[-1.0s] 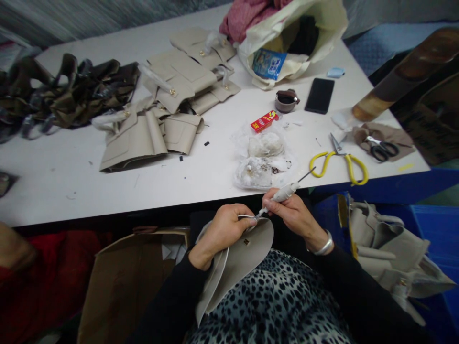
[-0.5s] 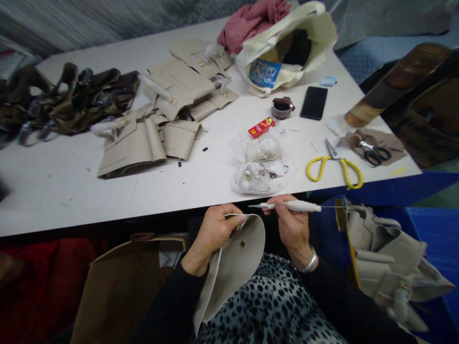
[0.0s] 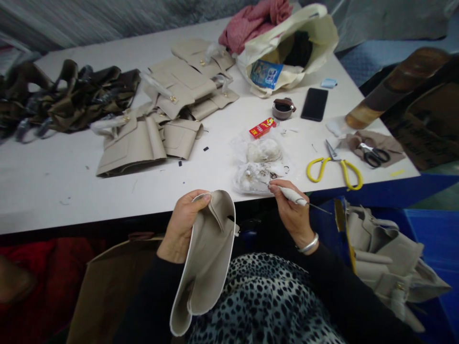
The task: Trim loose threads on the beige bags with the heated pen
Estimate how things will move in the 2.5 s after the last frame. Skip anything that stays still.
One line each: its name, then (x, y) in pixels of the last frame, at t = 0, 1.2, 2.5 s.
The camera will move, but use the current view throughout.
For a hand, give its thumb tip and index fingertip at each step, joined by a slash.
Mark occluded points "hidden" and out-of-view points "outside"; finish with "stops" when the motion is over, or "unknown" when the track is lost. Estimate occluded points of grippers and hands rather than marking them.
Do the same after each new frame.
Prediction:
white heated pen: (291, 195) (270, 197) (248, 227)
beige leather bag: (204, 260) (220, 272) (222, 283)
left hand: (216, 197)/(210, 198) (233, 213)/(228, 214) (227, 218)/(226, 220)
right hand: (273, 188)/(269, 186) (248, 202)/(245, 205) (220, 236)/(231, 218)

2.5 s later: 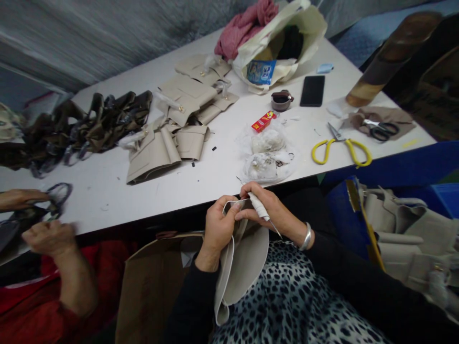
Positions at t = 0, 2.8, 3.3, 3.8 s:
white heated pen: (258, 206) hidden hidden (363, 255)
beige leather bag: (151, 155) hidden (115, 164) (168, 317)

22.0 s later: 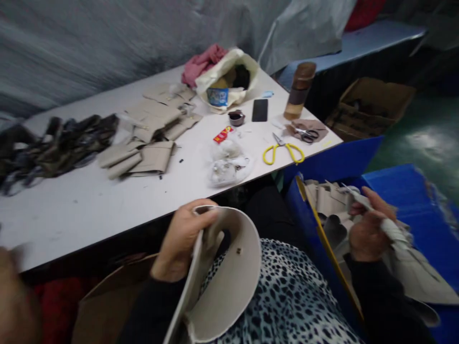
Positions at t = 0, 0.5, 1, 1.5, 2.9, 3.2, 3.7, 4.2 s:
white heated pen: (387, 226) (290, 186) (249, 170) (243, 172) (245, 173) (248, 178) (255, 160) (238, 176)
beige leather bag: (219, 272) (222, 248) (218, 232) (215, 227) (216, 237) (219, 239) (214, 233) (208, 231)
left hand: (223, 210)/(218, 214) (231, 208)/(230, 211) (221, 200)/(222, 202) (219, 198)/(220, 201) (230, 202)/(229, 206) (232, 210)/(233, 213) (219, 198)/(218, 205) (207, 192)/(207, 199)
right hand: (374, 215)/(357, 190) (267, 177)/(266, 177) (231, 168)/(231, 169) (227, 171)/(227, 173) (229, 180)/(233, 191) (230, 190)/(238, 200) (238, 161)/(237, 166) (225, 174)/(223, 175)

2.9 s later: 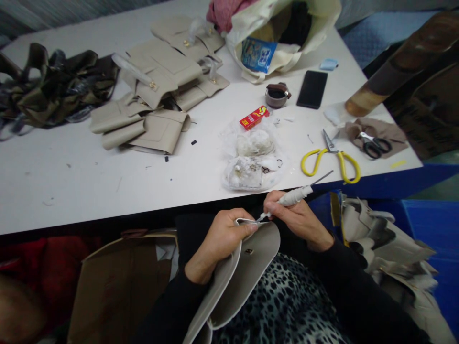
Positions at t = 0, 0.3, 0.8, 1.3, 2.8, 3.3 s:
white heated pen: (293, 197) (304, 217) (312, 182) (278, 195) (261, 181) (268, 189)
beige leather bag: (237, 275) (241, 282) (236, 271) (227, 265) (230, 269) (233, 274)
left hand: (258, 226)/(256, 229) (262, 243)/(260, 242) (247, 220)/(242, 225) (232, 208)/(228, 211) (240, 215)/(235, 217) (243, 215)/(238, 218)
right hand: (266, 203)/(266, 215) (275, 233)/(278, 242) (285, 175)/(279, 180) (259, 186)/(256, 186) (240, 187)/(242, 199) (246, 194)/(247, 206)

